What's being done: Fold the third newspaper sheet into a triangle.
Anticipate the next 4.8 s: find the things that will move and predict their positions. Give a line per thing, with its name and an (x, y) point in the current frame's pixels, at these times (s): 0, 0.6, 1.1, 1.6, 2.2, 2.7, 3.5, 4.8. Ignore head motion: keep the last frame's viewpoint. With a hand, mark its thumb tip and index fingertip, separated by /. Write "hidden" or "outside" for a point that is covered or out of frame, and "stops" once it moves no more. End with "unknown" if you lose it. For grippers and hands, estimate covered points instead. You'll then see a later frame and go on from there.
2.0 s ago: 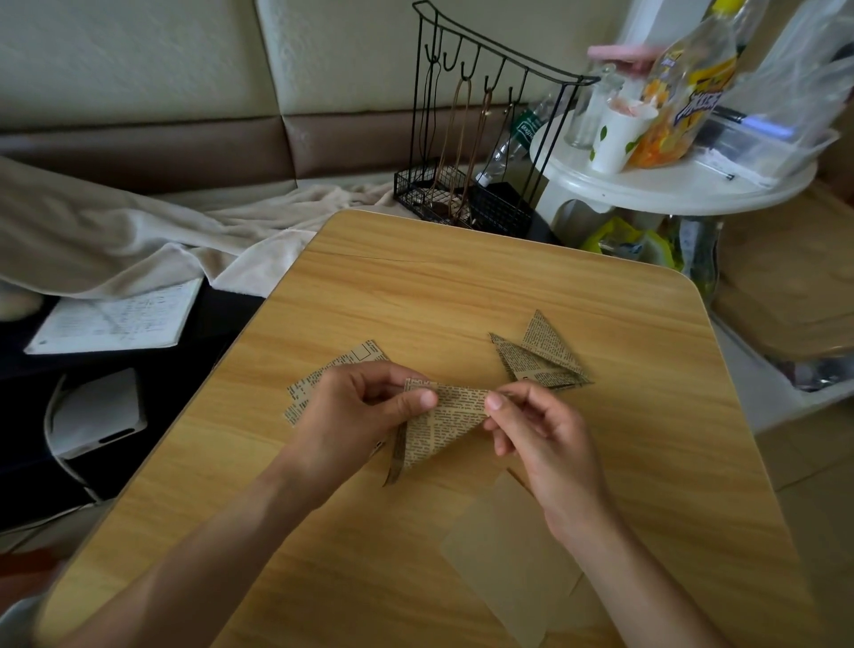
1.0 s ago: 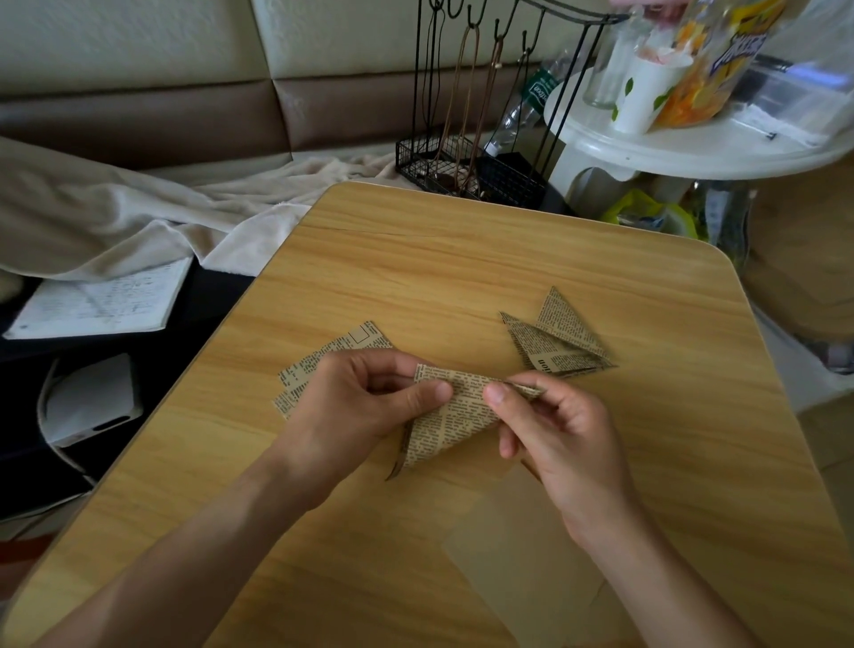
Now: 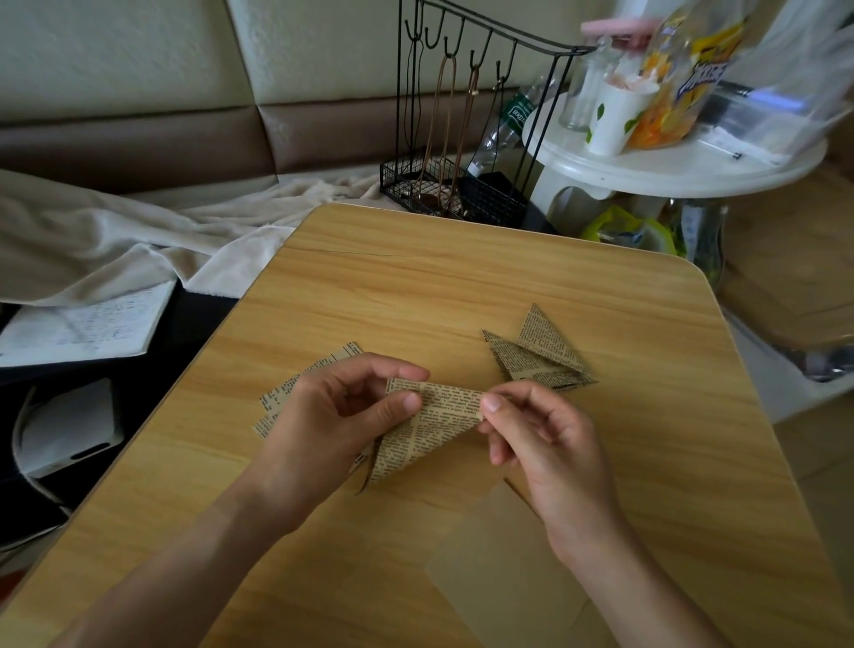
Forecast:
folded newspaper-print paper triangle: (424, 421) (427, 424) (430, 439) (425, 448) (421, 424) (426, 420) (431, 411) (461, 425)
left hand: (416, 405)/(424, 377) (420, 411)/(424, 385) (432, 422)/(435, 396) (440, 430)/(440, 404) (437, 421)/(428, 391) (446, 420)/(434, 389) (470, 438)/(430, 358) (450, 433)/(418, 381)
right hand: (487, 401)/(480, 410) (481, 399)/(480, 410) (467, 410)/(465, 424) (462, 415)/(461, 429) (472, 406)/(474, 428) (474, 405)/(467, 420) (469, 411)/(465, 428) (465, 415)/(501, 452)

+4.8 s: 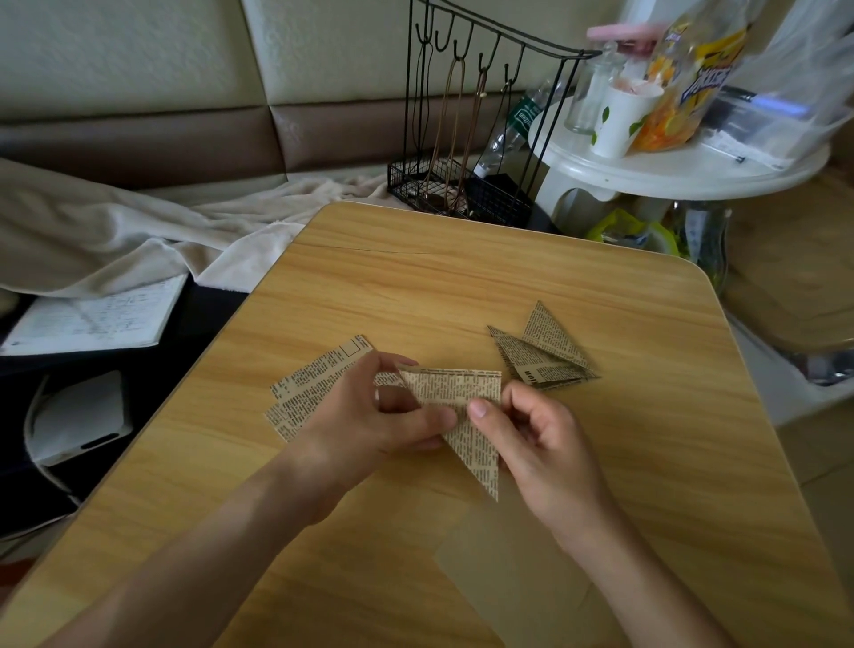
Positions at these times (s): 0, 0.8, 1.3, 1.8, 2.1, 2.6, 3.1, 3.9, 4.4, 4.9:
folded newspaper-print paper triangle: (467, 414) (461, 404) (460, 404) (451, 419) (448, 448) (454, 462) (465, 439) (464, 458) (453, 430) (464, 432)
left hand: (456, 421)/(425, 372) (421, 381)/(414, 380) (399, 362)/(410, 367) (440, 399)/(438, 402) (443, 401)/(442, 405) (452, 420)/(453, 427) (419, 415)/(421, 427) (442, 435)/(441, 433) (449, 406)/(450, 422) (422, 381)/(423, 390)
right hand: (471, 403)/(506, 441) (471, 402)/(498, 434) (473, 401)/(500, 436) (475, 402)/(489, 430) (470, 406)/(488, 440) (467, 405)/(469, 429) (490, 390)/(498, 422) (476, 401)/(493, 433) (468, 412)/(489, 437) (472, 405)/(475, 414)

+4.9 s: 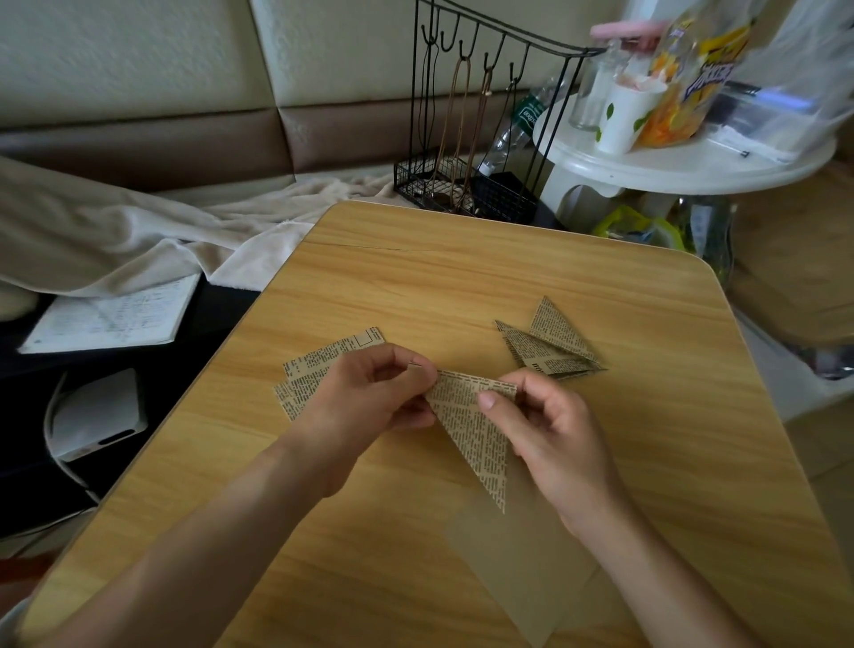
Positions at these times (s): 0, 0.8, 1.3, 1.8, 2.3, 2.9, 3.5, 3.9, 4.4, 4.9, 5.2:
folded newspaper-print paper triangle: (474, 422) (483, 440) (489, 439) (481, 443) (477, 468) (458, 457) (443, 435) (434, 429) (476, 461) (494, 461) (485, 417)
left hand: (432, 373)/(434, 382) (452, 405)/(457, 382) (450, 403)/(458, 391) (445, 383)/(453, 386) (464, 405)/(464, 377) (444, 374)/(436, 357) (450, 370)/(441, 367) (426, 352)/(424, 363) (460, 379)/(459, 393) (450, 393)/(452, 400) (424, 367)/(428, 377)
right hand: (482, 396)/(485, 404) (476, 403)/(474, 391) (479, 403)/(471, 394) (483, 403)/(470, 399) (475, 402)/(477, 427) (471, 413)/(484, 436) (474, 411)/(490, 437) (473, 415)/(486, 444) (475, 407)/(483, 425) (463, 396)/(467, 406) (495, 381)/(494, 394)

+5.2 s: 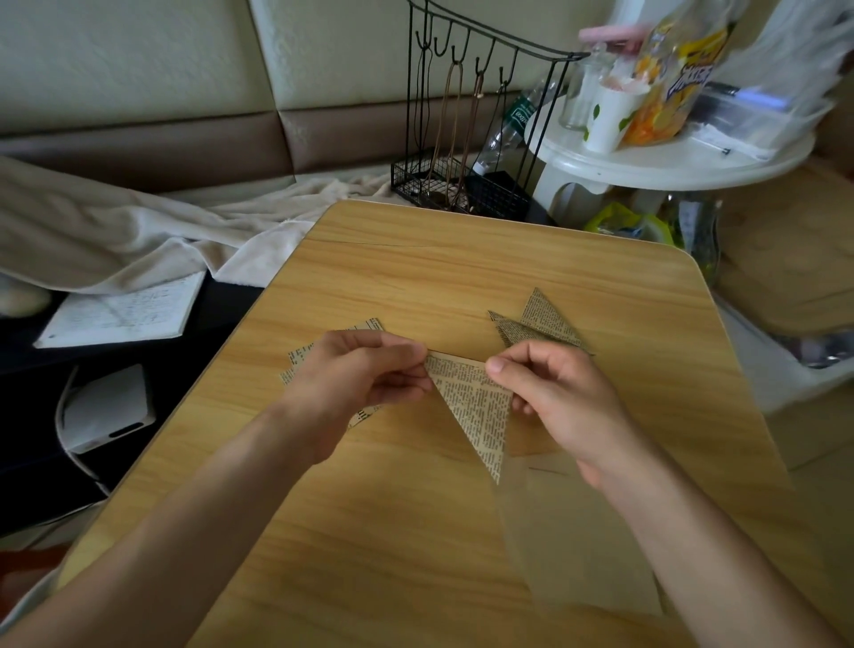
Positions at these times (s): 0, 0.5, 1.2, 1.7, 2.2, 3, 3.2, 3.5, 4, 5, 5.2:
folded newspaper-print paper triangle: (478, 397) (477, 399) (479, 395) (469, 389) (442, 431) (485, 387) (479, 388) (486, 385) (461, 410) (441, 443) (436, 440)
left hand: (421, 351)/(425, 361) (435, 361)/(436, 367) (435, 359)/(433, 362) (444, 354)/(448, 361) (471, 383)/(468, 382) (424, 379)/(426, 388) (420, 377)/(420, 389) (424, 374)/(422, 384) (463, 376)/(456, 378) (454, 366)/(450, 381) (451, 363)/(449, 377)
right hand: (487, 364)/(486, 376) (483, 361)/(484, 374) (477, 357)/(480, 369) (479, 354)/(484, 371) (470, 364)/(469, 374) (516, 348)/(517, 365) (511, 351)/(512, 369) (517, 349)/(518, 366) (486, 357)/(487, 374) (452, 380)/(453, 394) (450, 385)/(455, 405)

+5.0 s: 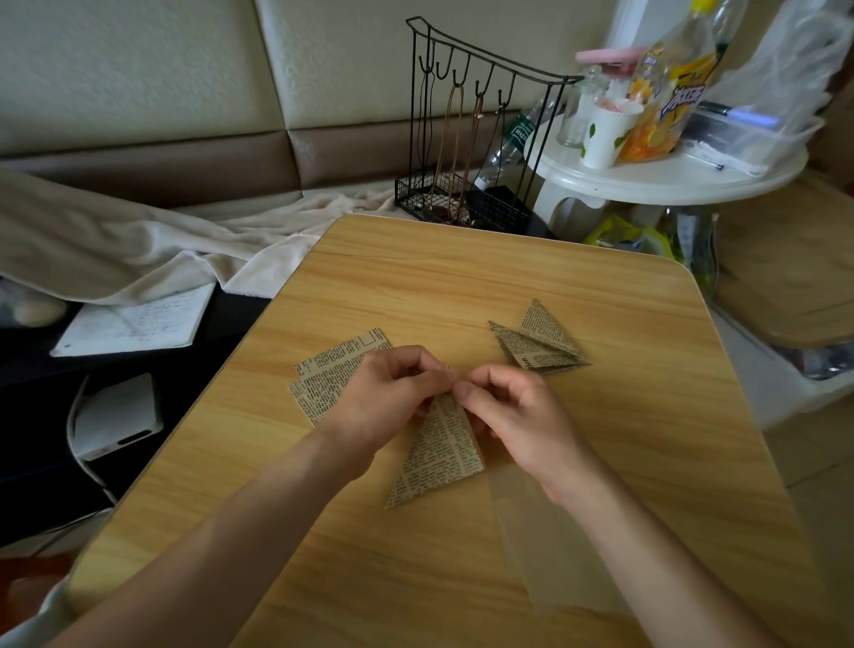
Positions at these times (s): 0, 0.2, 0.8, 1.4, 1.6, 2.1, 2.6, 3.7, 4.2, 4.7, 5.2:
folded newspaper-print paper triangle: (442, 449) (437, 446) (418, 407) (430, 416) (440, 447) (459, 398) (449, 321) (434, 349) (434, 422) (440, 438) (439, 439)
left hand: (454, 375)/(450, 389) (452, 372)/(449, 386) (423, 338)/(419, 353) (450, 370)/(436, 360) (475, 406)/(454, 379) (457, 371)/(448, 366) (404, 316)/(404, 341) (397, 320)/(350, 301) (461, 376)/(459, 385) (468, 384)/(462, 390) (465, 384)/(462, 390)
right hand: (452, 388)/(454, 402) (451, 393)/(455, 412) (457, 406)/(459, 418) (464, 392)/(463, 403) (472, 375)/(470, 383) (502, 358)/(496, 359) (504, 354)/(498, 355) (495, 373)/(491, 374) (484, 370)/(478, 374) stops

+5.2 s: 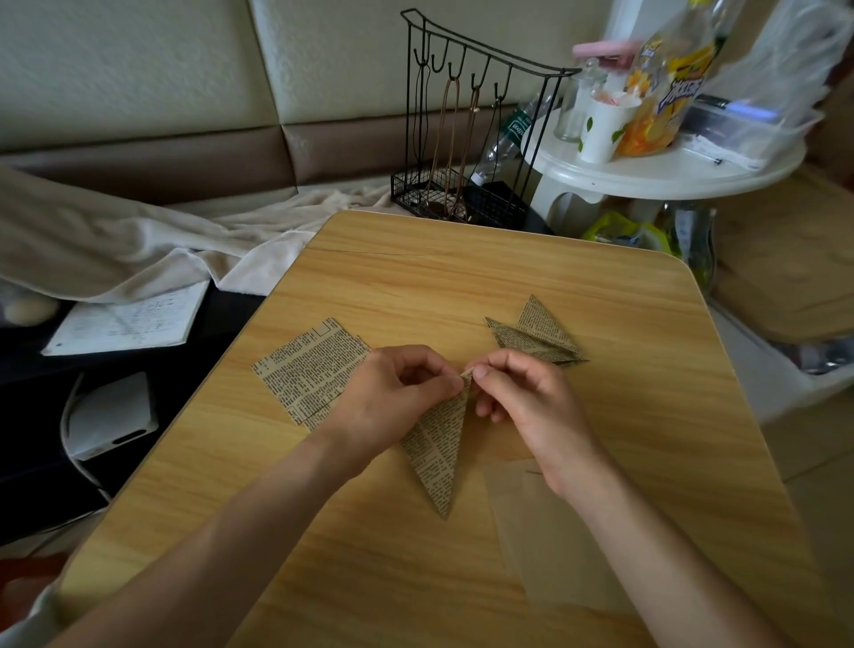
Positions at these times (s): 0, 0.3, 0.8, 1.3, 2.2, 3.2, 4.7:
folded newspaper-print paper triangle: (435, 437) (440, 444) (443, 444) (448, 434) (440, 415) (440, 440) (462, 445)

